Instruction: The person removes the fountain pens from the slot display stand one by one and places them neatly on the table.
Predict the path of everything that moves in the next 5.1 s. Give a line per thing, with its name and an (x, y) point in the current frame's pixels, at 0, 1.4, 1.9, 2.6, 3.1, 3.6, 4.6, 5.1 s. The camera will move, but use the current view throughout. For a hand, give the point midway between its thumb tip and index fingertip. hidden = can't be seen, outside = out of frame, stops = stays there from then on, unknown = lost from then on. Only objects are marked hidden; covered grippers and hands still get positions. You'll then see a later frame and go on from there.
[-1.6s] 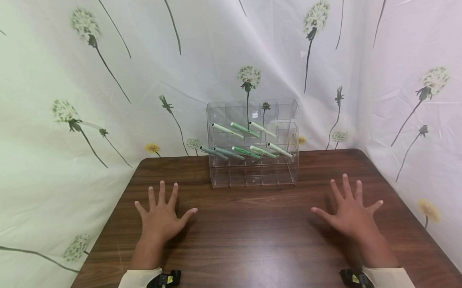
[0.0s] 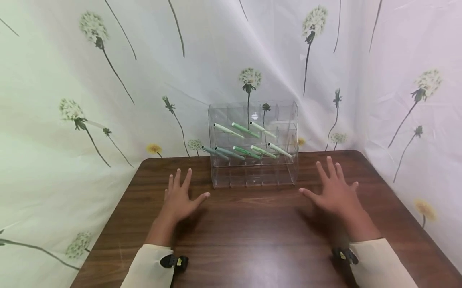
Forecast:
left hand: (189, 180) (201, 169) (204, 169) stops
right hand: (299, 174) (275, 152) (271, 152) (268, 151) (267, 152) (267, 153) (269, 149) (269, 145)

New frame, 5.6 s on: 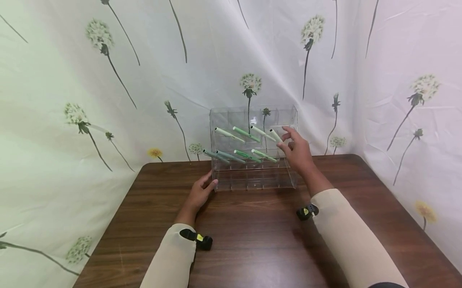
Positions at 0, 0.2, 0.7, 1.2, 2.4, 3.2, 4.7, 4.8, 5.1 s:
pale mint fountain pen: (279, 141) (278, 141) (271, 152) (265, 164) (233, 198) (223, 212) (220, 219) stops
right hand: (270, 135) (269, 133) (261, 140) (254, 152) (223, 184) (212, 199) (210, 206) stops

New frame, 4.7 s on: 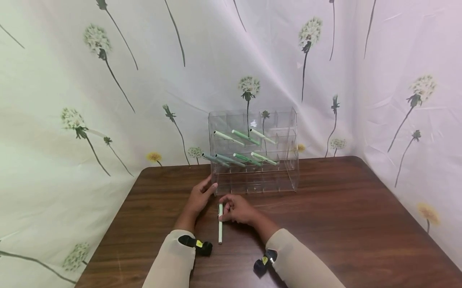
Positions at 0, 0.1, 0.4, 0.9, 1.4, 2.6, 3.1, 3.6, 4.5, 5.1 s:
right hand: (210, 210) (209, 210) (209, 208) (211, 207) (215, 205) (235, 194) (247, 182) (255, 170) (255, 158) (252, 158)

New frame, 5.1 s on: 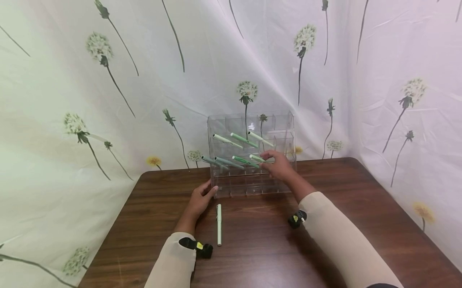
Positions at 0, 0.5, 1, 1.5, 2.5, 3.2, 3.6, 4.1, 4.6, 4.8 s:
light green fountain pen: (261, 160) (261, 160) (262, 158) (264, 154) (263, 150) (257, 167) (251, 179) (245, 191) (238, 201) (236, 207)
right hand: (250, 160) (249, 161) (250, 159) (252, 156) (251, 152) (245, 167) (240, 174) (234, 178) (226, 188) (224, 193)

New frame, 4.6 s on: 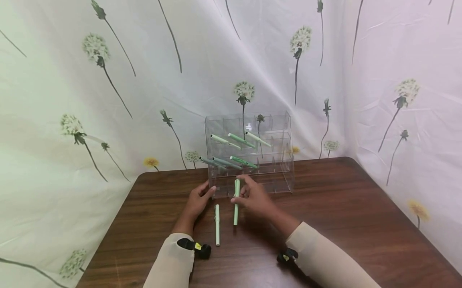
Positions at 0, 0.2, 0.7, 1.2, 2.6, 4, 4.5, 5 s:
light green fountain pen: (236, 202) (234, 207) (231, 215) (230, 220) (225, 224) stops
right hand: (224, 188) (222, 193) (218, 201) (217, 205) (213, 211) (222, 205) (229, 196) (233, 183)

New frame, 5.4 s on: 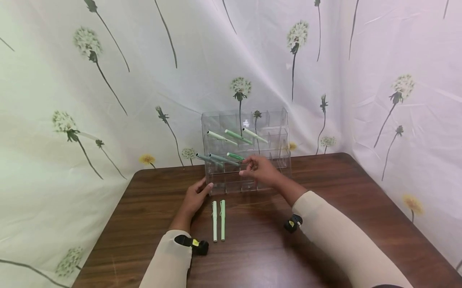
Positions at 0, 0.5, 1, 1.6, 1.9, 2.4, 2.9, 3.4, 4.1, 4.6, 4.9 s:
bright green fountain pen: (239, 158) (239, 158) (239, 158) (240, 158) (239, 158) (240, 158) (240, 152) (246, 147) (247, 146) (246, 157) (244, 168)
right hand: (232, 168) (232, 160) (231, 159) (228, 159) (228, 159) (228, 158) (230, 154) (234, 148) (234, 147) (233, 151) (232, 152)

